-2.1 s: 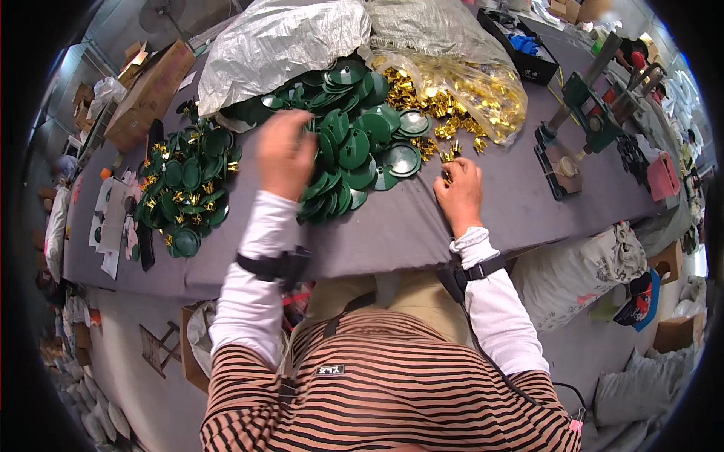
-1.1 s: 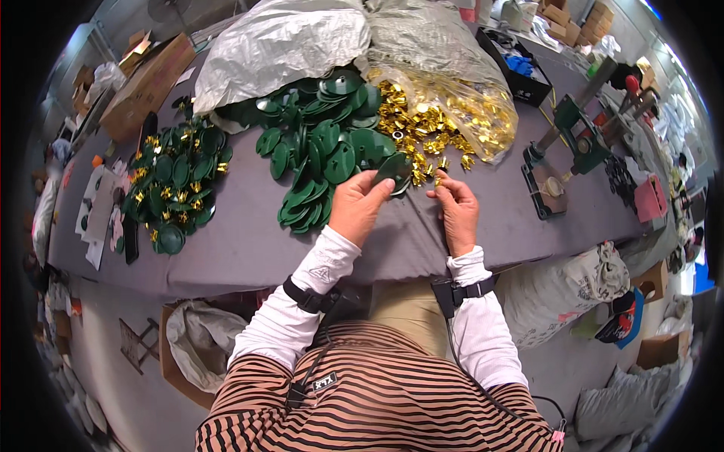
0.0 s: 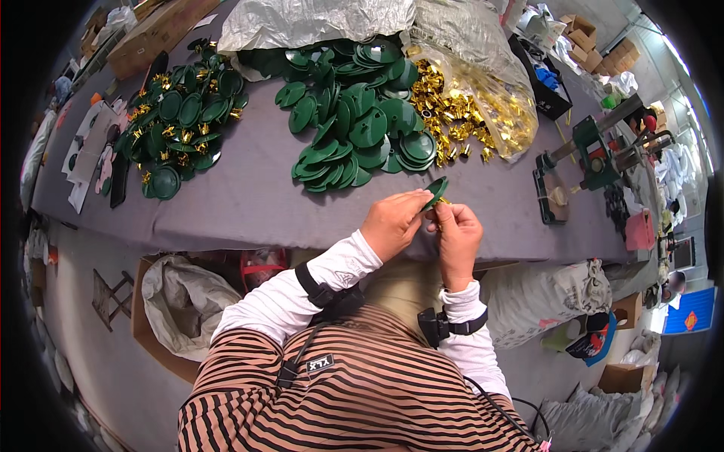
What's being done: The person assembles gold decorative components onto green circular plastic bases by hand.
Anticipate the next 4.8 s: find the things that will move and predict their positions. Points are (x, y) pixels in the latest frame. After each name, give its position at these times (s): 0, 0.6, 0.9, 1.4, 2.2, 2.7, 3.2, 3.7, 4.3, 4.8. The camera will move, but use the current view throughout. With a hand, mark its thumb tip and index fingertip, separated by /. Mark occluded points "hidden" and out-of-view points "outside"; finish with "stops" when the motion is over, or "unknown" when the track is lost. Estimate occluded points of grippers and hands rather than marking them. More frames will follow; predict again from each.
green plastic disc: hidden hidden (332, 129) (381, 170) (403, 211) (206, 87) (274, 72) stops
small gold ornament: hidden (463, 189) (457, 192) (417, 190) hidden hidden (269, 68) stops
green plastic disc: hidden hidden hidden hidden hidden hidden (310, 109) (319, 121) (350, 131) (339, 131)
small gold ornament: hidden hidden hidden hidden hidden hidden (466, 156) (465, 155) (445, 174) (436, 173)
left hand: (419, 211)/(429, 192) (239, 90)/(229, 74) (334, 138)/(323, 126) (380, 160)/(388, 150) (404, 192)/(412, 186) (201, 80)/(202, 72) (312, 126)/(304, 108) (324, 129)/(306, 106) (349, 144)/(343, 107) (345, 150)/(338, 115)
right hand: (442, 203)/(438, 209) (465, 188)/(463, 179) (453, 197)/(457, 185) (412, 201)/(422, 184) (411, 218)/(410, 207) (440, 162)/(444, 150) (466, 161)/(469, 153) (467, 159)/(468, 151) (444, 178)/(447, 169) (437, 178)/(439, 171)

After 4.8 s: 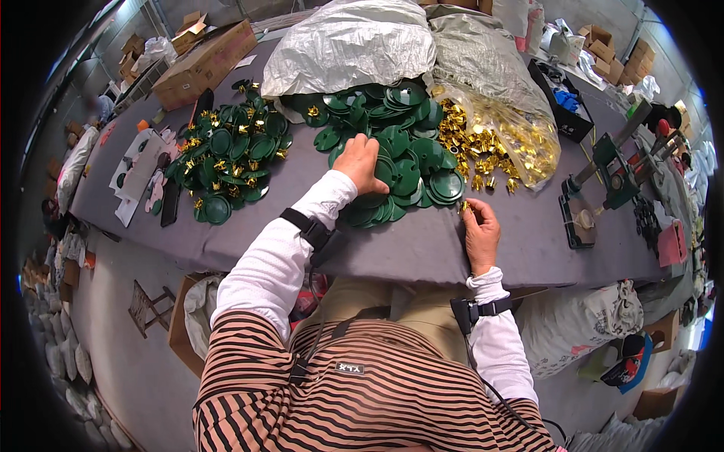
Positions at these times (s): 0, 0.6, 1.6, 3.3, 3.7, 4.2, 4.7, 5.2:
green plastic disc: hidden (430, 203) (440, 224) hidden hidden hidden hidden hidden
small gold ornament: (464, 206) (432, 222) (446, 241) hidden hidden hidden hidden hidden
green plastic disc: (327, 139) (327, 139) (327, 139) (327, 139) (327, 139) (318, 147) (417, 187) (441, 207)
small gold ornament: hidden hidden hidden hidden hidden (462, 198) (440, 210) (444, 216)
left hand: (381, 186)/(373, 154) (426, 198)/(423, 191) (429, 218)/(431, 212) (319, 120)/(321, 117) (254, 101)/(254, 91) (325, 150)/(311, 143) (417, 197)/(415, 190) (431, 227)/(438, 214)
right hand: (465, 210)/(467, 203) (435, 224)/(437, 211) (449, 244)/(451, 236) (462, 214)/(463, 208) (463, 211)/(466, 198) (460, 205)/(466, 195) (437, 215)/(442, 201) (442, 218)/(443, 210)

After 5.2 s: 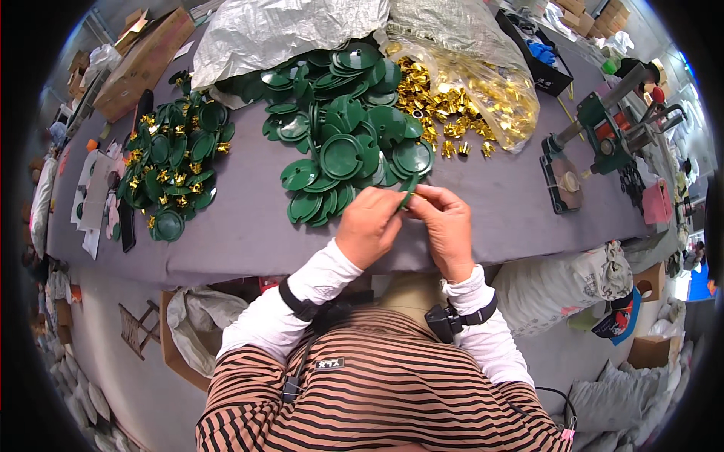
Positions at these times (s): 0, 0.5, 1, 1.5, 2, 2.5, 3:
green plastic disc: (342, 157) (342, 157) (364, 164) (389, 174) (354, 166) hidden hidden
green plastic disc: (409, 190) (177, 119) (175, 128) stops
small gold ornament: hidden (448, 150) (460, 157) (403, 191) (358, 166) hidden hidden
small gold ornament: hidden hidden hidden hidden (408, 205) (447, 183) (398, 192)
green plastic disc: hidden hidden hidden hidden hidden (338, 137) (373, 167)
left hand: (400, 212)/(407, 196) (176, 116)/(170, 103) (354, 164)/(347, 146) (386, 192)/(381, 183) (336, 171)/(336, 157) (343, 144)/(334, 123) (365, 181)/(359, 160)
right hand: (412, 199)/(413, 189) (452, 153)/(453, 144) (464, 161)/(463, 151) (413, 192)/(411, 179) (409, 188)/(403, 178) (445, 189)/(449, 175) (396, 199)/(400, 177)

